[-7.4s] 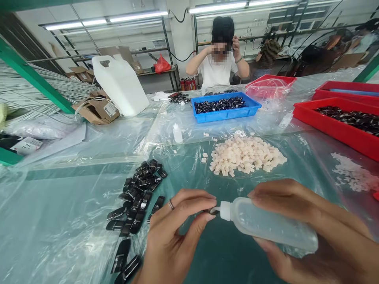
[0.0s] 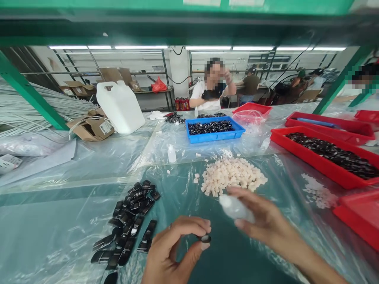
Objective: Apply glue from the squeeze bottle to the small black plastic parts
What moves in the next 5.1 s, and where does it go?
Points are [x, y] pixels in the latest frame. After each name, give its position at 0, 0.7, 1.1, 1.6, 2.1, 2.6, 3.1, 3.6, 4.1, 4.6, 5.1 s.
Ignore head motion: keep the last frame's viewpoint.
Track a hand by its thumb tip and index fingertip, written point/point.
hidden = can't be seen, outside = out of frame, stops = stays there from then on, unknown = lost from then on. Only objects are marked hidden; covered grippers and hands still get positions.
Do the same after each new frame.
translucent glue squeeze bottle: [236, 209] [217, 238] stops
small black plastic part: [205, 238] [191, 231] [194, 245] [177, 236] [169, 247] [163, 246] [161, 244] [165, 230] [168, 221] [175, 234] [190, 252]
small white plastic insert: hidden hidden [244, 189] [176, 228] [174, 235] [176, 237] [172, 237] hidden hidden hidden hidden
left hand: [208, 237]/[206, 237] [194, 226]/[190, 231] [201, 240]/[196, 248] [184, 232]/[185, 235] [173, 246]/[178, 249] [169, 245]/[175, 249] [167, 244]/[170, 248] [177, 208]/[175, 205] [182, 211]/[178, 205] [191, 222]/[190, 238] [202, 248]/[203, 254]
right hand: [232, 217]/[227, 196] [231, 189]/[230, 187] [241, 189]/[240, 188] [188, 228]/[170, 237] [195, 239]/[171, 254] [198, 248]/[177, 257] [195, 244]/[174, 254] [261, 152]/[262, 147] [294, 182]/[297, 178] [268, 173]/[269, 172] [231, 236]/[229, 239]

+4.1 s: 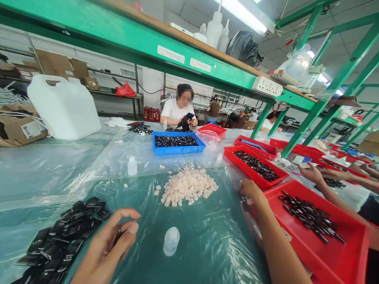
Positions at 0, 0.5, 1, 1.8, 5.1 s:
small black plastic part: [120, 234] [128, 241] [141, 256] [156, 264] [183, 258]
tiny translucent plastic piece: hidden hidden [177, 230] [167, 255] hidden
left hand: [137, 219]/[134, 218] [145, 225]/[143, 244] [154, 246]/[154, 255] [162, 259]/[162, 267] unknown
right hand: [236, 187]/[238, 185] [218, 181]/[219, 181] [179, 229]/[177, 233] [175, 251]/[161, 259] [185, 271]/[185, 262]

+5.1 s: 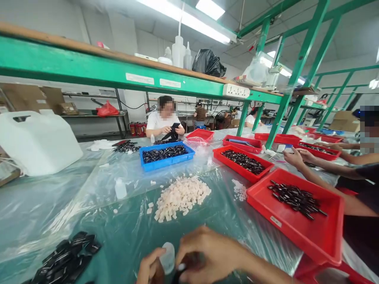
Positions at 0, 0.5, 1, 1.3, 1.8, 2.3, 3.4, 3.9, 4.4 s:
translucent glue squeeze bottle: [168, 257] [168, 257] [168, 257] [168, 257] [168, 249] [168, 237] [175, 235] [177, 231] [178, 228]
small black plastic part: outside outside outside outside [132, 262] [146, 254] [148, 248] [149, 250] [139, 253]
right hand: outside/[182, 276] [233, 166]/[233, 165] [181, 224]/[177, 217] [182, 263]/[172, 249] [168, 260]/[162, 248] [170, 240]/[169, 231] [178, 245]/[172, 226] unknown

